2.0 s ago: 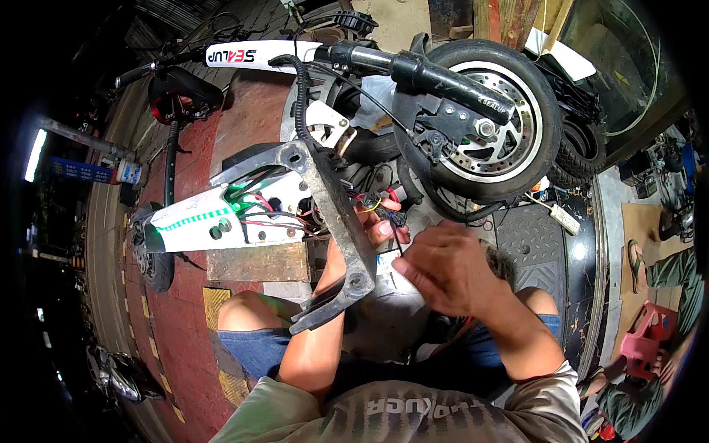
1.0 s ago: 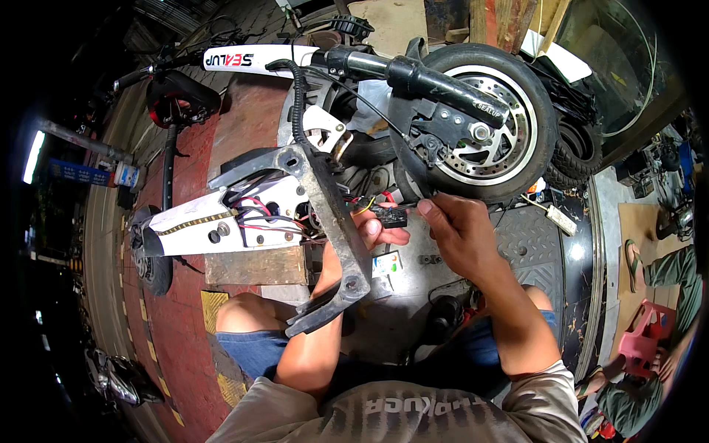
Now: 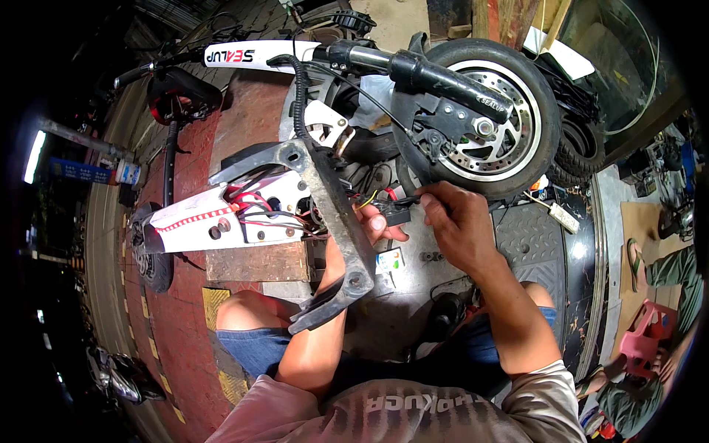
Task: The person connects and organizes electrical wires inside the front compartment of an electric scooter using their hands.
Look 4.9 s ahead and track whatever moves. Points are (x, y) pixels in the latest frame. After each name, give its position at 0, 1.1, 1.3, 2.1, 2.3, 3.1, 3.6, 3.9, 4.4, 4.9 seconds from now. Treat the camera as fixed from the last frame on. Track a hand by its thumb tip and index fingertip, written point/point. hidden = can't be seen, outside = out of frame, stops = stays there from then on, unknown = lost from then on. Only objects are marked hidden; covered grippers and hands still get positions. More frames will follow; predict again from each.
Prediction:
black wire connector bundle: (394, 214) (387, 200) (389, 201) (388, 214) (387, 216) (389, 213) (387, 201) (387, 201) (383, 205) (372, 200)
left hand: (380, 217)/(373, 212) (384, 215)/(390, 214) (384, 214)/(390, 216) (368, 206)/(385, 203) (367, 205)/(383, 207) (374, 202)/(373, 214) (376, 206)/(364, 208) (373, 204)/(366, 207) (369, 199)/(374, 196) (379, 205)/(378, 187)
right hand: (428, 197)/(424, 195) (406, 191)/(386, 198) (407, 189)/(385, 194) (423, 202)/(425, 198) (417, 209)/(418, 203) (401, 209)/(396, 204) (405, 203)/(392, 192) (406, 203)/(391, 191) (406, 219)/(393, 197) (396, 210)/(395, 199)

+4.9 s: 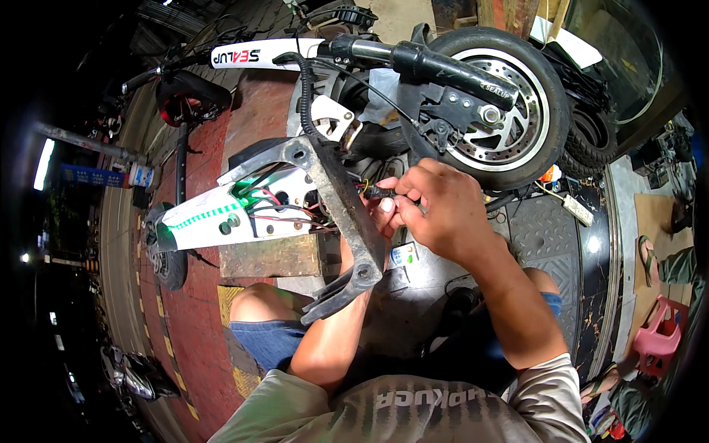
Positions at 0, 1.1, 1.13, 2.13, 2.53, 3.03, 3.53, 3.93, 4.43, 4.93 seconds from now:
black wire connector bundle: (382, 194) (392, 206) (392, 206) (399, 201) stops
strip of black electrical tape: hidden (422, 216) (421, 216) (406, 234) hidden hidden hidden hidden hidden hidden
left hand: (389, 198)/(389, 180) (380, 206)/(384, 197) (381, 206)/(384, 196) (388, 200)/(377, 213) (389, 204)/(373, 208) (389, 207)/(379, 194) (389, 208)/(378, 196) (389, 210)/(379, 195) (389, 212)/(380, 201) (394, 208)/(384, 197)
right hand: (406, 203)/(405, 192) (410, 222)/(422, 223) (411, 221)/(423, 221) (410, 186)/(398, 193) (410, 213)/(409, 195) (408, 219)/(413, 193) (408, 218)/(412, 188) (406, 216)/(404, 190) (406, 213)/(403, 191) (409, 208)/(409, 192)

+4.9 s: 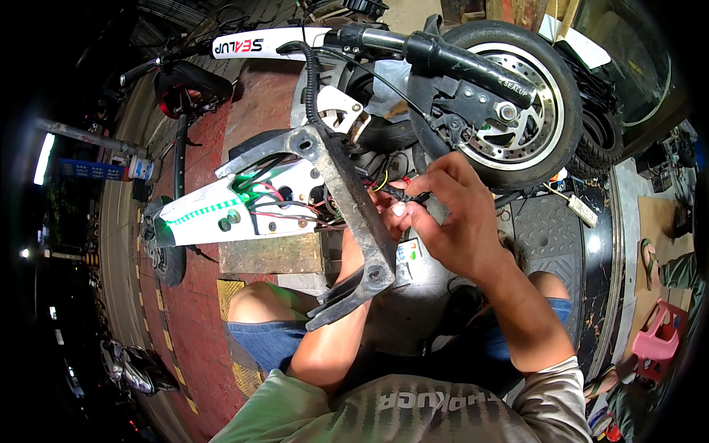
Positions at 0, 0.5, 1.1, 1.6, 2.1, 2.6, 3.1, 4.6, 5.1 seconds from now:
black wire connector bundle: (408, 197) (405, 194) (395, 189) (394, 187) (393, 192) (399, 193) (398, 192) (392, 190) (401, 193)
left hand: (401, 205)/(391, 193) (391, 196)/(392, 189) (370, 191)/(380, 182) (399, 202)/(385, 185) (386, 195)/(381, 189) (395, 207)/(379, 191) (394, 208)/(381, 193) (387, 204)/(378, 193) (402, 206)/(388, 191)
right hand: (417, 206)/(419, 189) (406, 204)/(418, 190) (404, 200)/(410, 194) (408, 201)/(417, 196) (408, 199)/(416, 199) (403, 205)/(412, 187) (406, 200)/(413, 188) (405, 207)/(410, 201) (409, 206)/(420, 194)

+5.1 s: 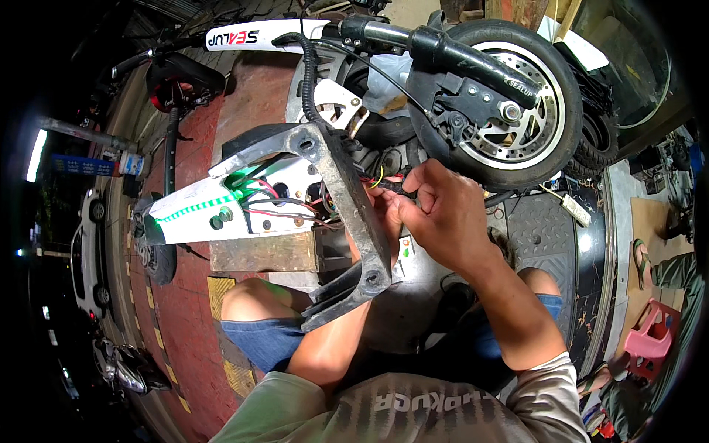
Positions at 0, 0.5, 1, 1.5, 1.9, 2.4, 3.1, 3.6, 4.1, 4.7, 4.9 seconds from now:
black wire connector bundle: (399, 190) (390, 192) (403, 191) (403, 189) (402, 194) (394, 209) (394, 206) (395, 205) (400, 202) stops
strip of black electrical tape: hidden hidden (402, 225) (412, 206) (421, 188) (419, 203) (417, 223) (410, 231) (414, 227) (413, 230) (422, 225)
left hand: (400, 203)/(385, 188) (382, 204)/(376, 195) (403, 202)/(387, 187) (397, 199)/(386, 190) (389, 203)/(382, 197) (371, 196)/(396, 188) (369, 180)/(397, 176) (370, 184)/(400, 182) (372, 191)/(390, 191) (389, 214)/(389, 192) (395, 216)/(398, 194)
right hand: (407, 204)/(419, 192) (405, 207)/(414, 202) (421, 192)/(416, 175) (418, 200)/(418, 180) (417, 197)/(417, 190) (409, 203)/(401, 219) (413, 193)/(413, 181) (411, 191)/(414, 188) (419, 194)/(423, 189) (419, 241)/(421, 246) (437, 237)/(437, 242)

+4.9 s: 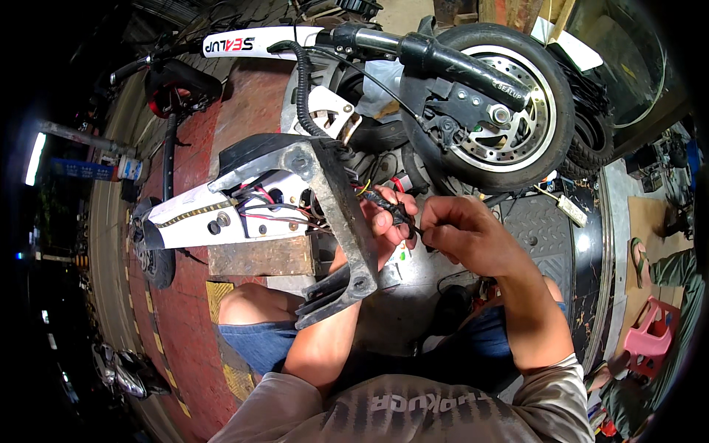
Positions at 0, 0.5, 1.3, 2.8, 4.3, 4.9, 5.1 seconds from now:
strip of black electrical tape: (414, 228) (391, 255) (427, 228) (420, 196) (419, 205) (410, 248) (384, 264)
left hand: (388, 220)/(391, 198) (391, 217)/(398, 199) (392, 217)/(404, 190) (381, 213)/(389, 208) (365, 204)/(383, 195) (373, 201)/(384, 201) (354, 203)/(370, 199)
right hand: (429, 240)/(430, 245) (407, 292)/(410, 289) (454, 243)/(460, 245) (412, 188)/(417, 192) (453, 177)/(443, 185) (426, 241)/(421, 246) (407, 279)/(411, 276)

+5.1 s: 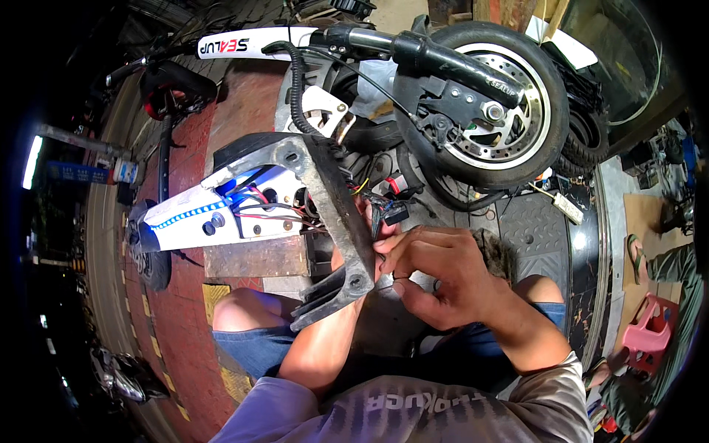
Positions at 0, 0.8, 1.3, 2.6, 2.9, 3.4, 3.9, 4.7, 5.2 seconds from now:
strip of black electrical tape: (380, 261) (410, 197) (422, 191) (378, 271) (384, 248) (403, 199) (406, 198) (504, 212) (432, 271)
left hand: (350, 202)/(366, 198) (380, 207)/(377, 199) (372, 205)/(370, 196) (359, 206)/(377, 201) (374, 209)/(377, 201) (366, 207)/(366, 207) (371, 200)/(377, 193) (358, 205)/(374, 187) (369, 213)/(384, 184)
right hand: (403, 277)/(408, 274) (421, 187)/(419, 189) (461, 161)/(452, 168) (387, 350)/(378, 339) (394, 278)/(391, 267) (400, 222)/(409, 221) (424, 201)/(437, 208) (512, 218)/(518, 230) (438, 212)/(420, 176)

